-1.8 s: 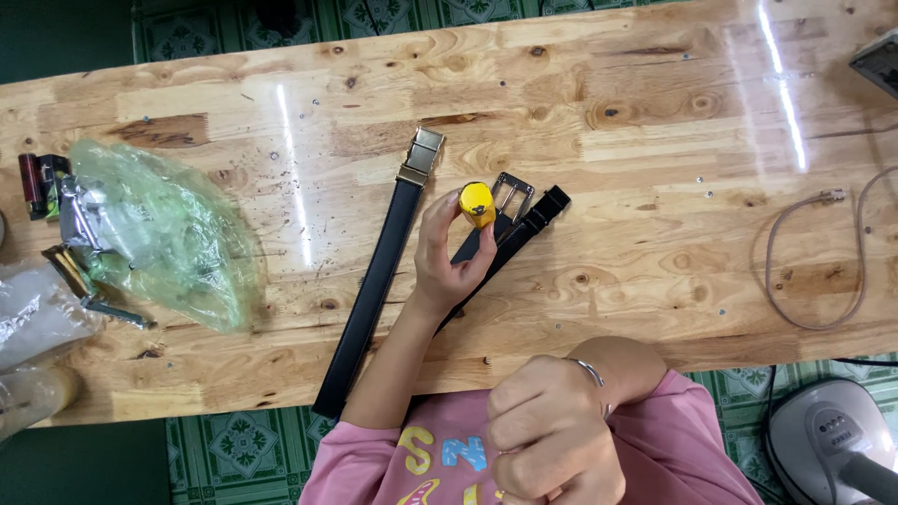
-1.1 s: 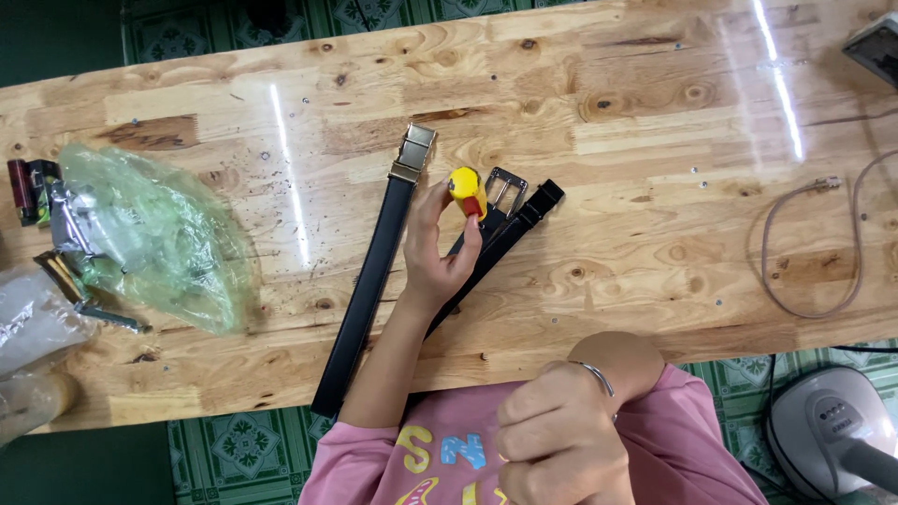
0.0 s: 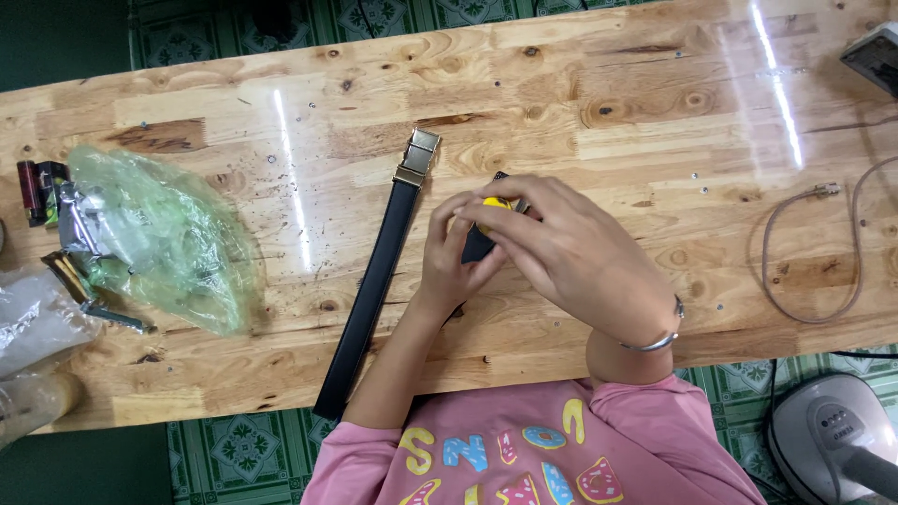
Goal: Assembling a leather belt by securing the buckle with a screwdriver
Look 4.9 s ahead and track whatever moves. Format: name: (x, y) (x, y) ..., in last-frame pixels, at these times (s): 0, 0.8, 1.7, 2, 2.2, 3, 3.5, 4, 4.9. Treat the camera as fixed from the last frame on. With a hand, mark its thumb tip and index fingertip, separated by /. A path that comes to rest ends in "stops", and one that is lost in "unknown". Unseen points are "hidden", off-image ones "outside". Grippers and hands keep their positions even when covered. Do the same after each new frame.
yellow and red screwdriver: (494, 210) (493, 249) (503, 214) (503, 211) (509, 202) (523, 198) (523, 206) (520, 210) (515, 214)
left hand: (507, 242)/(481, 204) (498, 258)/(486, 226) (402, 172)/(392, 215) (401, 173)/(393, 213) (405, 178)/(407, 211) outside (497, 491)/outside (482, 486)/outside outside
right hand: (502, 241)/(467, 210) (483, 263)/(480, 233) (507, 230)/(485, 179) (514, 227)/(485, 164) (508, 215)/(487, 178) (539, 221)/(502, 164) (529, 224)/(507, 187) (533, 230)/(507, 176) (528, 232)/(505, 176)

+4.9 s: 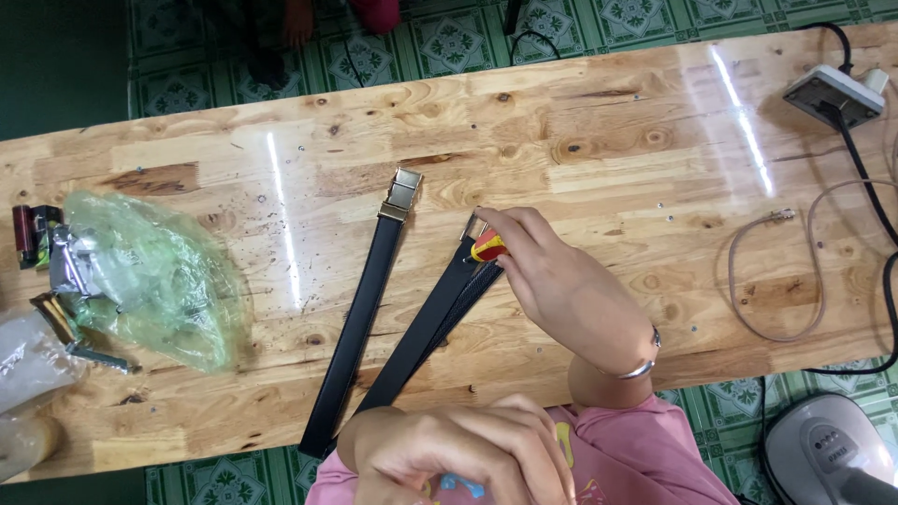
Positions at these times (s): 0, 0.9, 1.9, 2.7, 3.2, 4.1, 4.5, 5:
left hand: outside (418, 496)/outside (422, 504)/outside outside outside outside outside (377, 353)/(406, 366)
right hand: (501, 262)/(478, 212) (497, 266)/(476, 233) (497, 269)/(476, 235) (505, 264)/(473, 233) (505, 252)/(483, 211) (499, 274)/(476, 233) (495, 266)/(468, 211) (512, 257)/(482, 211)

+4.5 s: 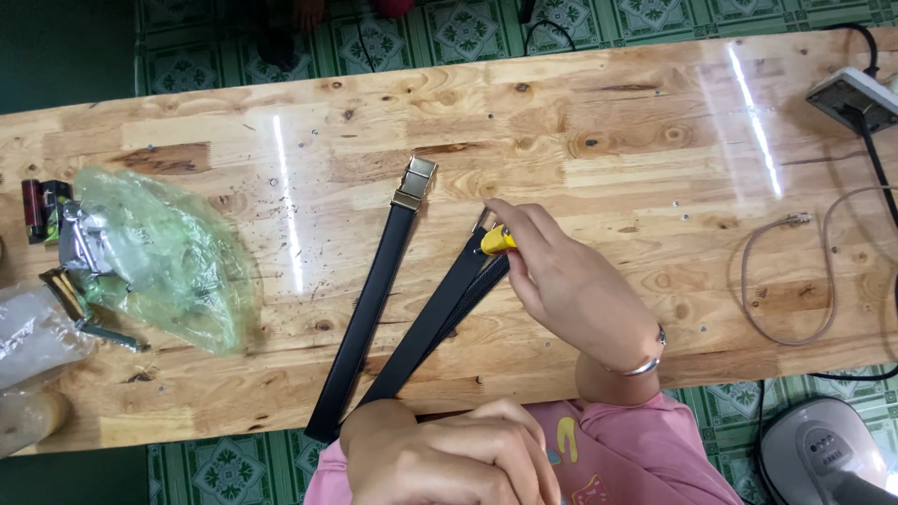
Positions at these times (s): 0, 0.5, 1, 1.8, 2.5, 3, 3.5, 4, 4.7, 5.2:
yellow and red screwdriver: (498, 240) (518, 237) (508, 238) (492, 238) (499, 245) (496, 241) (497, 231) (504, 236) (491, 241) (496, 236)
left hand: outside (401, 342)/(429, 357) (446, 209)/(450, 237) (438, 201)/(445, 238) (439, 203)/(454, 233) (439, 202)/(454, 229) (495, 250)/(482, 215) (505, 248)/(501, 231) (489, 245)/(495, 236) (486, 247)/(493, 232)
right hand: (512, 260)/(488, 203) (531, 251)/(503, 204) (514, 258)/(492, 213) (500, 258)/(478, 216) (506, 261)/(482, 203) (497, 258)/(483, 189) (487, 231)/(495, 194) (515, 248)/(494, 215) (507, 260)/(473, 229) (500, 269)/(464, 241)

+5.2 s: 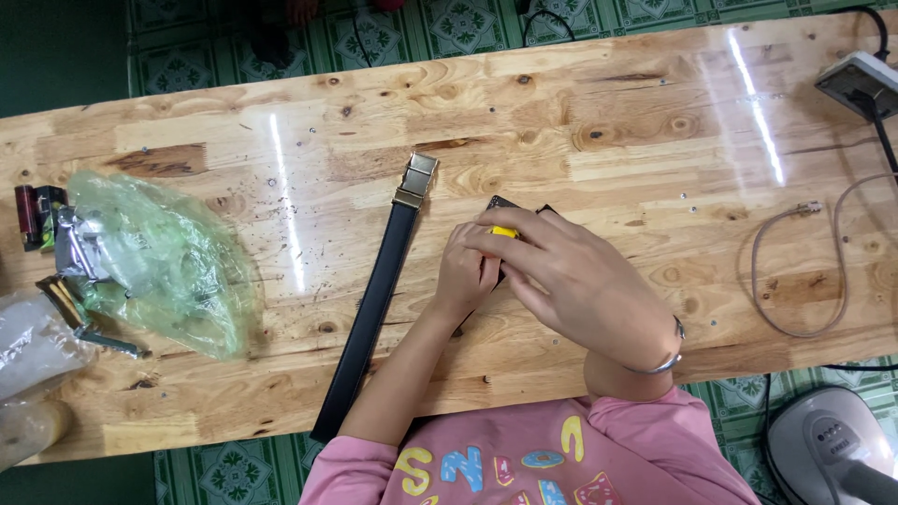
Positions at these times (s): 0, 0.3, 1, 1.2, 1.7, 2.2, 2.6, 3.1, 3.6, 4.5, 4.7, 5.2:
yellow and red screwdriver: (502, 234) (496, 259) (515, 226) (519, 229) (519, 235) (503, 234) (494, 229) (507, 227) (513, 225) (509, 237) (508, 232) (502, 241)
left hand: (491, 245)/(498, 229) (502, 255)/(501, 232) (487, 245)/(483, 204) (397, 204)/(407, 185) (354, 196)/(367, 179) (352, 196)/(368, 179) (352, 195)/(371, 181) (356, 196)/(373, 185) (355, 194)/(374, 186) (356, 196)/(375, 187) (353, 196)/(374, 186) (448, 239)/(452, 215)
right hand: (508, 269)/(471, 241) (496, 279)/(473, 240) (505, 237)/(507, 212) (481, 228)/(506, 212) (501, 257)/(495, 226) (480, 251)/(477, 216) (466, 247)/(459, 210) (482, 248)/(489, 205) (494, 244)/(493, 210) (481, 248)/(481, 233) (487, 249)/(490, 220) (509, 256)/(481, 228)

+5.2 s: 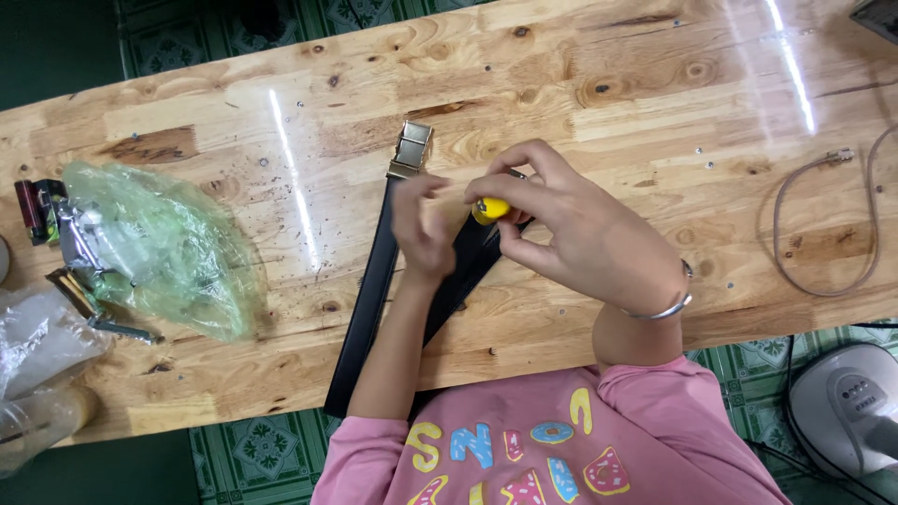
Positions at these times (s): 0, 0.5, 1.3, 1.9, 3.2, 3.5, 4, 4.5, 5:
left hand: (439, 210)/(444, 185) (486, 228)/(474, 195) (494, 224)/(473, 195) (486, 226)/(477, 199) stops
right hand: (499, 225)/(466, 197) (482, 231)/(471, 183) (467, 237)/(480, 182) (475, 247)/(481, 197) (485, 221)/(484, 187) (469, 232)/(475, 156) (469, 235)/(461, 166) (467, 238)/(462, 159) (472, 229)/(446, 173)

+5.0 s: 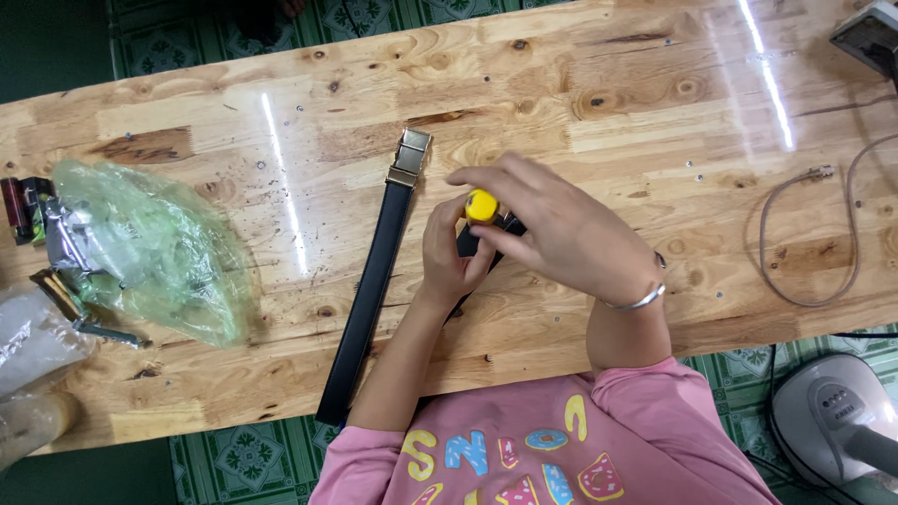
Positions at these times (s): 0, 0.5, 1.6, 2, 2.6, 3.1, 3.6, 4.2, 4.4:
yellow and red screwdriver: (481, 209) (483, 223) (486, 208) (490, 203) (488, 205) (491, 203) (495, 197) (476, 202) (482, 197)
right hand: (477, 236)/(452, 180) (480, 245)/(452, 157) (472, 242)/(453, 167) (476, 230)/(465, 167) (463, 225)/(447, 167) (466, 219)/(439, 167) (470, 218)/(451, 150) (466, 226)/(447, 180) (469, 221)/(448, 170)

